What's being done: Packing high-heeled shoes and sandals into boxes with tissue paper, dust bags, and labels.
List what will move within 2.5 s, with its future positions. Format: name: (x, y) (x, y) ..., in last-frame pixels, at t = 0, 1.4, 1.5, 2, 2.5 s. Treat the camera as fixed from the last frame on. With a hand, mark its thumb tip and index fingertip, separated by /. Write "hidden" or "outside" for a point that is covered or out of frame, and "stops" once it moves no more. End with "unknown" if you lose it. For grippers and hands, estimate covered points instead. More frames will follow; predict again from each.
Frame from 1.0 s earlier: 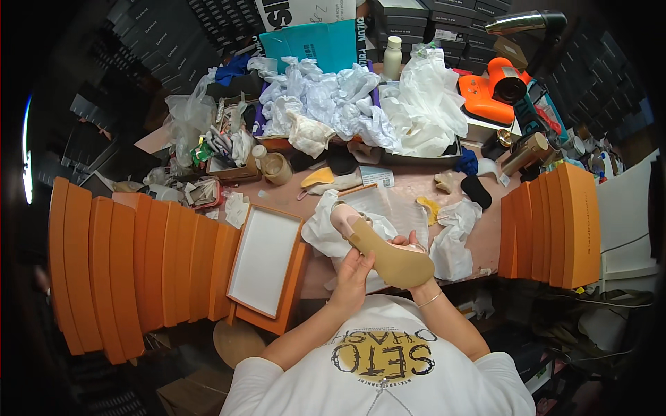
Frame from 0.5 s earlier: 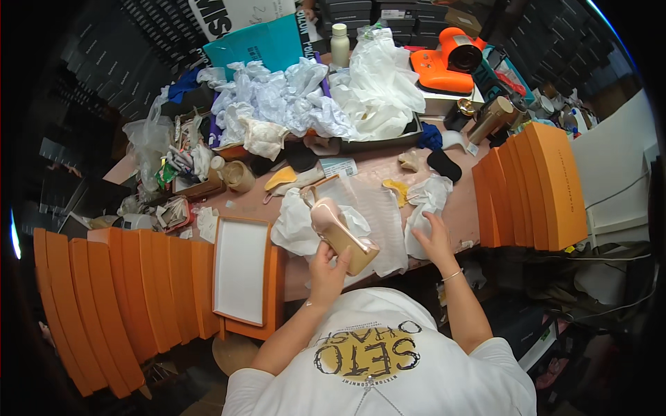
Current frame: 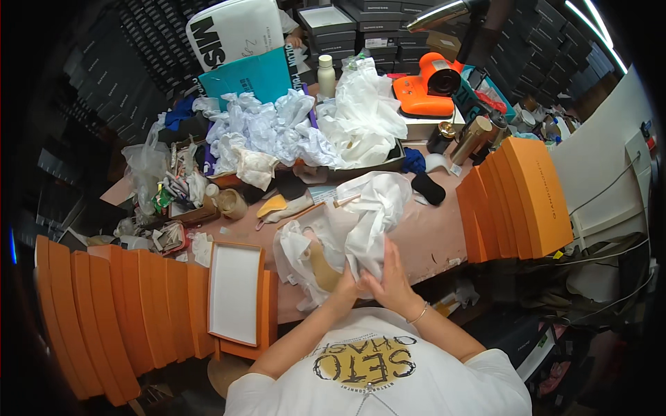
rose-gold high-heeled sandal: (323, 266) (288, 287) (288, 287) (288, 287) hidden
rose-gold high-heeled sandal: hidden (362, 220) (352, 220) (315, 260) (305, 266)
crumpled white tissue paper: (373, 220) (249, 281) (271, 261) (261, 269) (261, 269)
left hand: (363, 277)/(353, 247) (261, 293)/(258, 285) (292, 289)/(286, 279) (290, 262)/(319, 256) (294, 274)/(302, 259)
right hand: (368, 271)/(385, 234) (395, 214)/(389, 206) (388, 210)/(382, 201) (348, 212)/(348, 197) (319, 286)/(311, 258)

